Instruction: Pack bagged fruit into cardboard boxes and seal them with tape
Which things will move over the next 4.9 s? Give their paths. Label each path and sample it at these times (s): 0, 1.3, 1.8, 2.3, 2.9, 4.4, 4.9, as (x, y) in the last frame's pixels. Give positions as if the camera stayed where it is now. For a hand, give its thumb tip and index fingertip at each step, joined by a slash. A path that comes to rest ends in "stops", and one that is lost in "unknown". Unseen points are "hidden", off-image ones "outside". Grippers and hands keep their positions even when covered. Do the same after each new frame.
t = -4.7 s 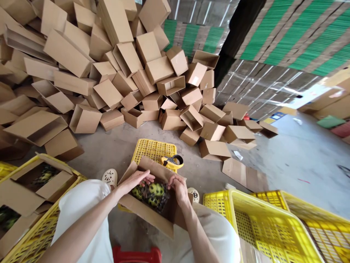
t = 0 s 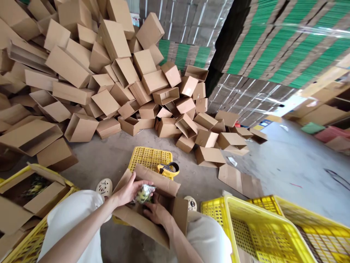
bagged green fruit: hidden hidden (148, 199) (147, 189) (152, 189) (147, 200) (147, 200)
bagged green fruit: (144, 194) (139, 200) (136, 202) (133, 204) (133, 204) (133, 204) hidden
left hand: (136, 171)/(152, 183) (141, 175)/(143, 185) (141, 200)/(148, 187) (147, 186)/(151, 190) (147, 185)/(148, 186) (121, 177)/(120, 175) (116, 186)/(124, 192)

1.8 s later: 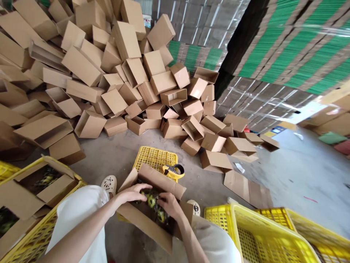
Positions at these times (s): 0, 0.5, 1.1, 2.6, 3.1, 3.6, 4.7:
bagged green fruit: (152, 199) (152, 190) (157, 191) (152, 200) stops
left hand: (146, 200)/(153, 188) (152, 186)/(156, 191) (152, 185)/(153, 186) (127, 176)/(126, 173) (122, 184)/(129, 190) (124, 183)/(129, 193) (129, 194)/(130, 187)
right hand: (158, 201)/(157, 204) (165, 185)/(159, 193) (167, 186)/(165, 188) unknown

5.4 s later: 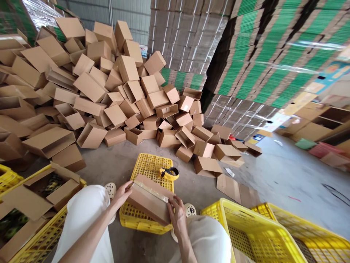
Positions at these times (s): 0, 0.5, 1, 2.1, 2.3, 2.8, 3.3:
left hand: (132, 190)/(133, 182) (128, 178)/(131, 190) (138, 201)/(137, 182) (129, 182)/(129, 181) (128, 182)/(129, 181) (128, 181)/(129, 179) (132, 181)/(133, 182)
right hand: (169, 202)/(167, 200) (176, 201)/(175, 206) (162, 207)/(160, 201) (177, 216)/(175, 195) (176, 220)/(175, 195) (174, 201)/(176, 193) (171, 201)/(168, 203)

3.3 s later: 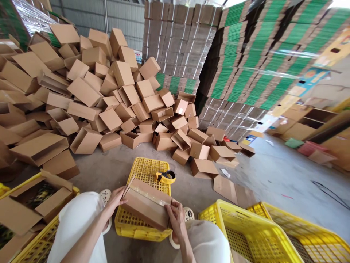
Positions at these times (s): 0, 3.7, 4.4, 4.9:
left hand: (127, 186)/(129, 186) (131, 198)/(133, 191) (123, 186)/(129, 191) (131, 195)/(130, 186)
right hand: (168, 205)/(165, 207) (178, 202)/(181, 197) (168, 218)/(166, 210) (170, 199)/(175, 191)

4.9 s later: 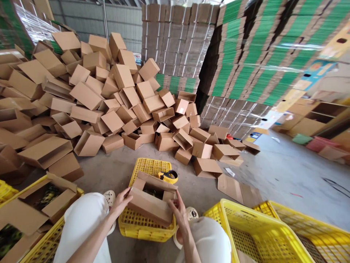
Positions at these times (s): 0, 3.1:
left hand: (133, 195)/(132, 186) (126, 184)/(128, 186)
right hand: (172, 199)/(177, 190) (170, 207)/(170, 202)

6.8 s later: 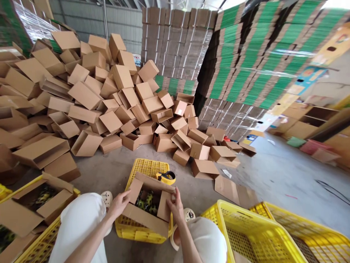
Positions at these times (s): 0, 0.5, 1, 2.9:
right hand: (169, 199)/(171, 190) (161, 212)/(162, 219) (159, 220)/(157, 210) unknown

